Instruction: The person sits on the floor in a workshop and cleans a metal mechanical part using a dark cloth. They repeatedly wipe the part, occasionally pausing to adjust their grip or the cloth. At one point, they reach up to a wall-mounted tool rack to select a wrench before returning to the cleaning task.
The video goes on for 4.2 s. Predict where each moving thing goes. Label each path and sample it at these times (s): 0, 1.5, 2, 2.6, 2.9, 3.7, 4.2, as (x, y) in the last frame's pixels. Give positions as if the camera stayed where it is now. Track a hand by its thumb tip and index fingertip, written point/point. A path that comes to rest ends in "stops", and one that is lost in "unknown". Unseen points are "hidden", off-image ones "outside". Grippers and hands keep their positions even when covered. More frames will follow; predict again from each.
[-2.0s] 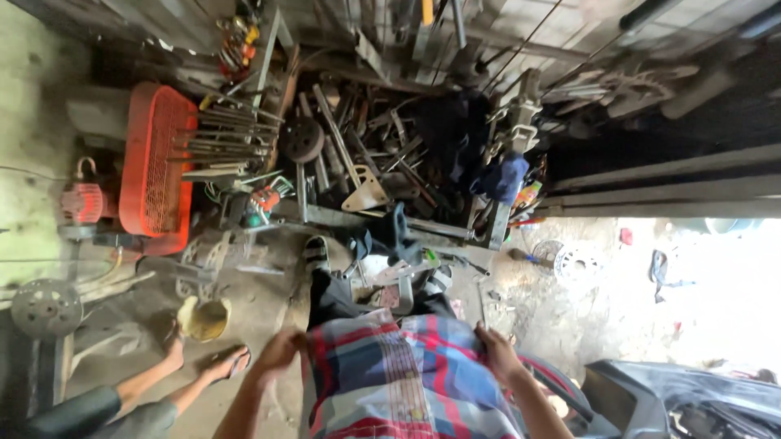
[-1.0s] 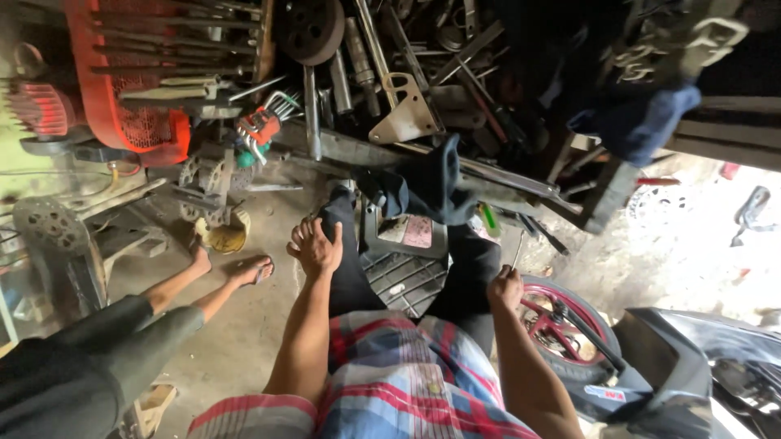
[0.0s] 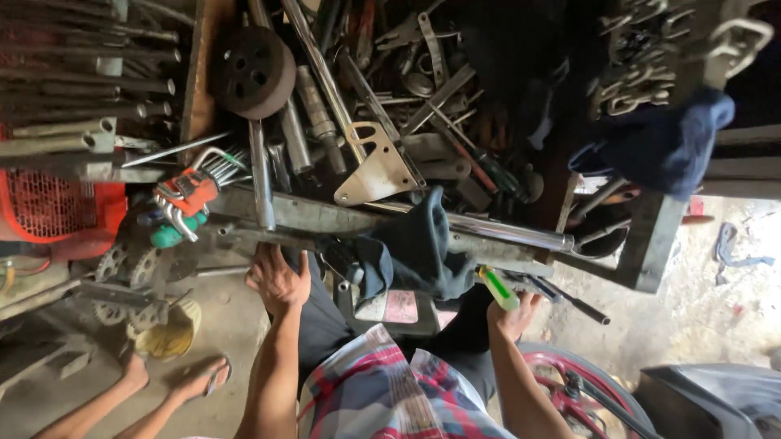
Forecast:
silver combination wrench: hidden (422, 359) (357, 347) (361, 343) (347, 350) hidden hidden
dark cloth: (409, 254) (409, 254) (412, 257) outside outside outside (402, 381)
left hand: (303, 254)/(273, 240) (410, 363)/(411, 349) (346, 346)/(347, 338) (348, 343)/(347, 331) (338, 351)/(337, 339) (392, 360)/(387, 353) (388, 352)/(387, 338)
right hand: (507, 295)/(523, 281) (425, 376)/(410, 351) (445, 285)/(443, 270) outside outside (450, 417)/(421, 396) (413, 347)/(405, 342)

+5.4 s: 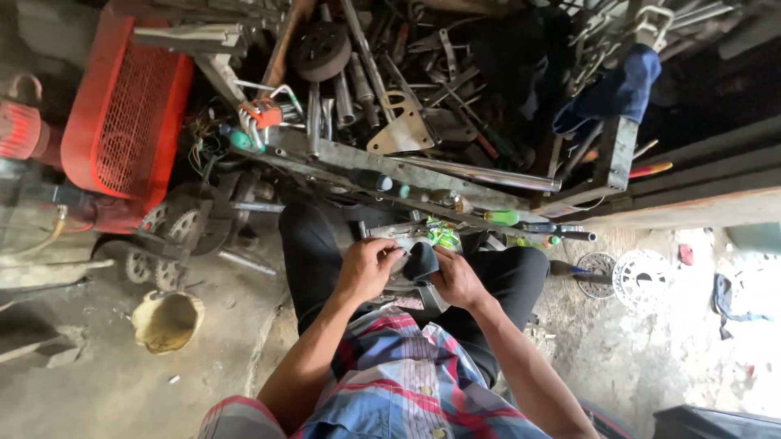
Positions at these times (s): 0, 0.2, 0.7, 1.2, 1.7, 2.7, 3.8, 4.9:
silver combination wrench: (398, 252) (403, 255) (392, 239) (395, 246) (382, 233) (379, 227) hidden (316, 223)
dark cloth: (420, 261) (424, 264) (423, 261) (412, 264) (428, 264) (426, 270) (377, 258) (383, 240)
left hand: (402, 253)/(398, 247) (408, 258)/(406, 252) (386, 244)/(382, 239) (408, 252)/(406, 250) (384, 233)/(388, 230) (381, 228)/(385, 225) (358, 243)/(362, 236) (314, 231)/(317, 220)
right hand: (434, 272)/(424, 258) (431, 274)/(424, 261) (437, 276)/(427, 265) (422, 267)/(418, 265) (443, 259)/(436, 249) (436, 269)/(431, 256) (403, 262)/(394, 251) (401, 239)/(393, 229)

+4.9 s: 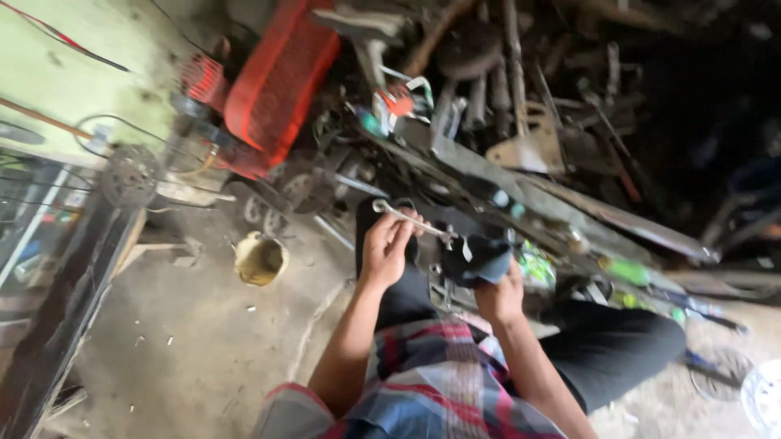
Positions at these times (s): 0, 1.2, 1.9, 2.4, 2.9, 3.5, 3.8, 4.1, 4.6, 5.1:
silver combination wrench: (414, 222) (473, 266) (498, 285) (501, 275) (521, 277) (501, 315) (489, 295) (475, 281) (489, 282) (478, 280)
dark cloth: (477, 260) (505, 310) (496, 307) (492, 306) (502, 307) (526, 299) (520, 300) (501, 302) (494, 309) (489, 312)
left hand: (411, 229)/(415, 220) (480, 268)/(477, 266) (503, 285)/(496, 281) (502, 297)/(495, 280) (498, 306)/(503, 293) (481, 328)/(485, 319) (472, 297)/(472, 291) (464, 270)/(458, 260) (486, 267)/(483, 264) (467, 257)/(470, 256)
right hand: (491, 262)/(484, 249) (519, 303)/(507, 302) (496, 310)/(490, 311) (494, 307)/(487, 304) (503, 304)/(495, 303) (537, 294)/(526, 286) (527, 293)/(515, 290) (503, 305)/(496, 304) (492, 313)/(488, 312) (499, 308)/(488, 310)

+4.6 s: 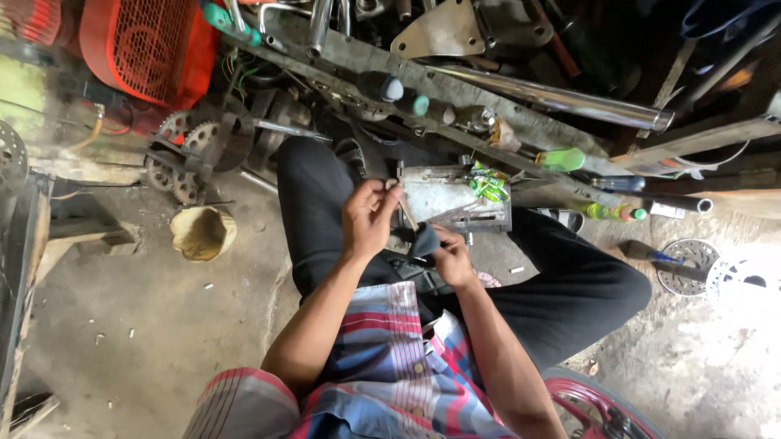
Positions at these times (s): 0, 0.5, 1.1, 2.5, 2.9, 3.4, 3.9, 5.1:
silver combination wrench: (405, 211) (396, 211) (403, 218) (382, 230) (368, 223) (366, 210) (385, 197) (362, 193)
dark cloth: (423, 241) (420, 246) (409, 252) (370, 221) (392, 215) (392, 208) (412, 190) (393, 172)
left hand: (399, 195)/(397, 193) (380, 188)/(384, 186) (401, 191)/(406, 189) (369, 247)/(374, 256) (358, 247)/(363, 256) (351, 236)/(355, 239) (367, 226)/(367, 227) (342, 210)/(344, 225)
right hand: (422, 246)/(418, 246) (429, 240)/(419, 244) (413, 247)/(405, 247) (394, 203)/(378, 205) (406, 204)/(402, 190) (424, 185)/(406, 179) (444, 170)/(419, 168) (389, 173)/(388, 167)

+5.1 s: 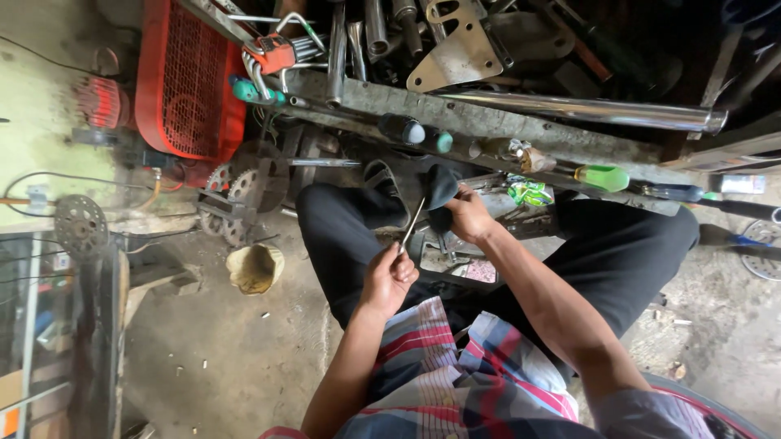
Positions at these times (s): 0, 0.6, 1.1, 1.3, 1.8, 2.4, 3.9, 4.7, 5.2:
silver combination wrench: (412, 223) (407, 216) (406, 210) (414, 228) (426, 235) (412, 224) (408, 220) (422, 230) (414, 207)
dark cloth: (441, 195) (422, 220) (417, 232) (427, 210) (439, 204) (439, 191) (423, 217) (436, 203) (417, 229)
left hand: (395, 244)/(400, 258) (400, 241)/(406, 250) (399, 243)/(406, 255) (411, 248)/(418, 261) (428, 263)/(433, 274) (389, 248)/(408, 264) (408, 250)/(413, 272) (414, 251)/(415, 275) (403, 240)/(403, 263)
right hand: (436, 197)/(434, 191) (420, 214)/(417, 214) (410, 231)/(407, 232) (420, 207)/(415, 207) (433, 193)/(428, 193) (440, 185)/(435, 196) (416, 211)/(414, 217) (430, 197)/(424, 200) (411, 230)/(409, 228)

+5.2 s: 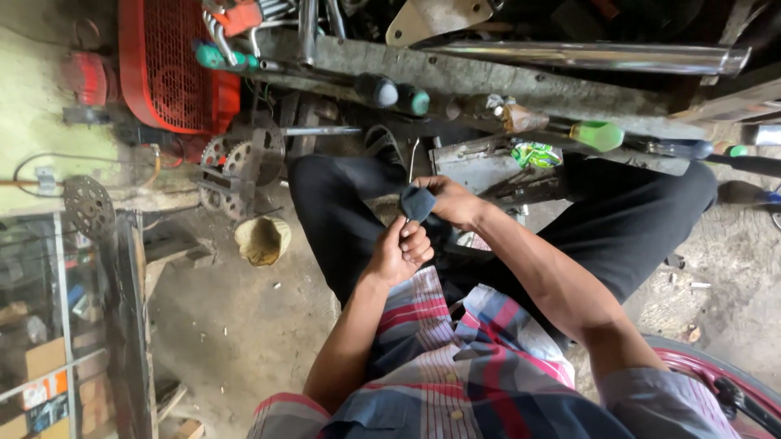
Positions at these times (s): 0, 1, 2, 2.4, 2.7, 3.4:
silver combination wrench: (410, 179) (416, 193) (398, 191) (410, 193) stops
dark cloth: (416, 202) (442, 168) (451, 150) (438, 181) (440, 175) (436, 172)
right hand: (409, 204)/(408, 201) (446, 160)/(437, 158) (449, 149)/(449, 145) (434, 159)/(427, 168) (439, 155)/(430, 164) (433, 155)/(428, 171)

